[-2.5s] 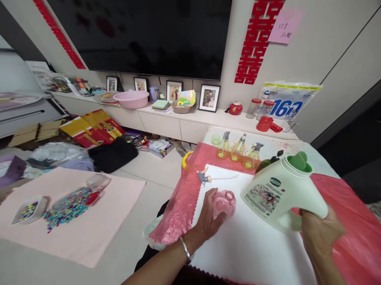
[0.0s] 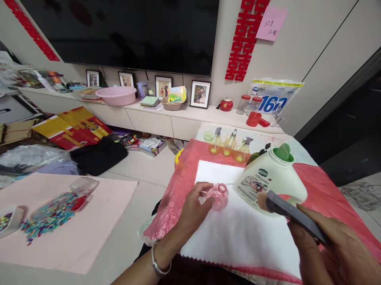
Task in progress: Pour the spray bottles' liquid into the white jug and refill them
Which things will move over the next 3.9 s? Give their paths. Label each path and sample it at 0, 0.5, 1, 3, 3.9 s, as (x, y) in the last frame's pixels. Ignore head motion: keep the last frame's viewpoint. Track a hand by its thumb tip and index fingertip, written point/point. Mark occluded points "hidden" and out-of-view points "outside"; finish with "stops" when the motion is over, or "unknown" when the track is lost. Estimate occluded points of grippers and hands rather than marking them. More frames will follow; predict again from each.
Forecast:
grey and pink trigger spray head: hidden (241, 179) (224, 181) (224, 186) (223, 187)
left hand: (213, 199)/(214, 187) (223, 194)/(224, 182) (226, 191)/(224, 182) (222, 190)/(223, 187) (219, 188)/(220, 188)

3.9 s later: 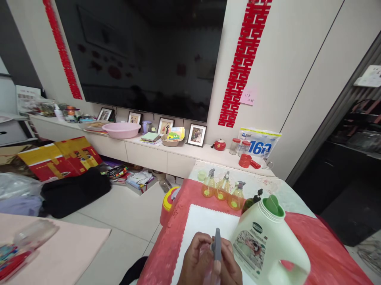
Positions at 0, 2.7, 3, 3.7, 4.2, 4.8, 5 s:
grey and pink trigger spray head: (217, 245) (213, 238) (212, 237) (212, 239) (214, 241) (215, 239) (218, 235)
left hand: (212, 247)/(213, 247) (214, 248)/(211, 246) (211, 246)/(211, 246) (209, 246)/(211, 246) outside/(209, 237) outside/(208, 242) outside/(206, 243)
right hand: (218, 256)/(213, 241) (217, 254)/(212, 244) (214, 253)/(214, 240) (213, 254)/(213, 241) (215, 255)/(214, 244) (216, 255)/(218, 243) (224, 256)/(222, 244)

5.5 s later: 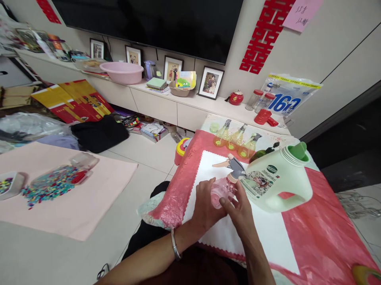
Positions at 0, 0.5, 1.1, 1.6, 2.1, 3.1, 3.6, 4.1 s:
pink transparent bottle: (222, 192) (255, 199) outside (317, 173) (315, 172) (312, 170) stops
grey and pink trigger spray head: (235, 168) (298, 181) outside (335, 162) (331, 161) (324, 160) stops
left hand: (229, 202)/(217, 180) (231, 227)/(221, 190) (213, 193)/(214, 184) (213, 194)/(215, 183) (212, 193)/(215, 183) (209, 192)/(215, 183) (210, 193)/(215, 183) (224, 228)/(221, 184)
right hand: (220, 197)/(230, 178) (249, 202)/(263, 186) (377, 208)/outside (316, 167)/(323, 165) unknown

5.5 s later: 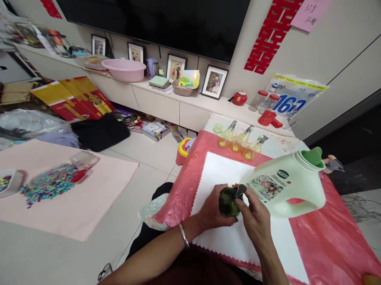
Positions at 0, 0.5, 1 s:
black pump head: (240, 191) (242, 191) (286, 174)
right hand: (238, 198)/(237, 187) (237, 196)/(236, 184) (273, 181)/(285, 171)

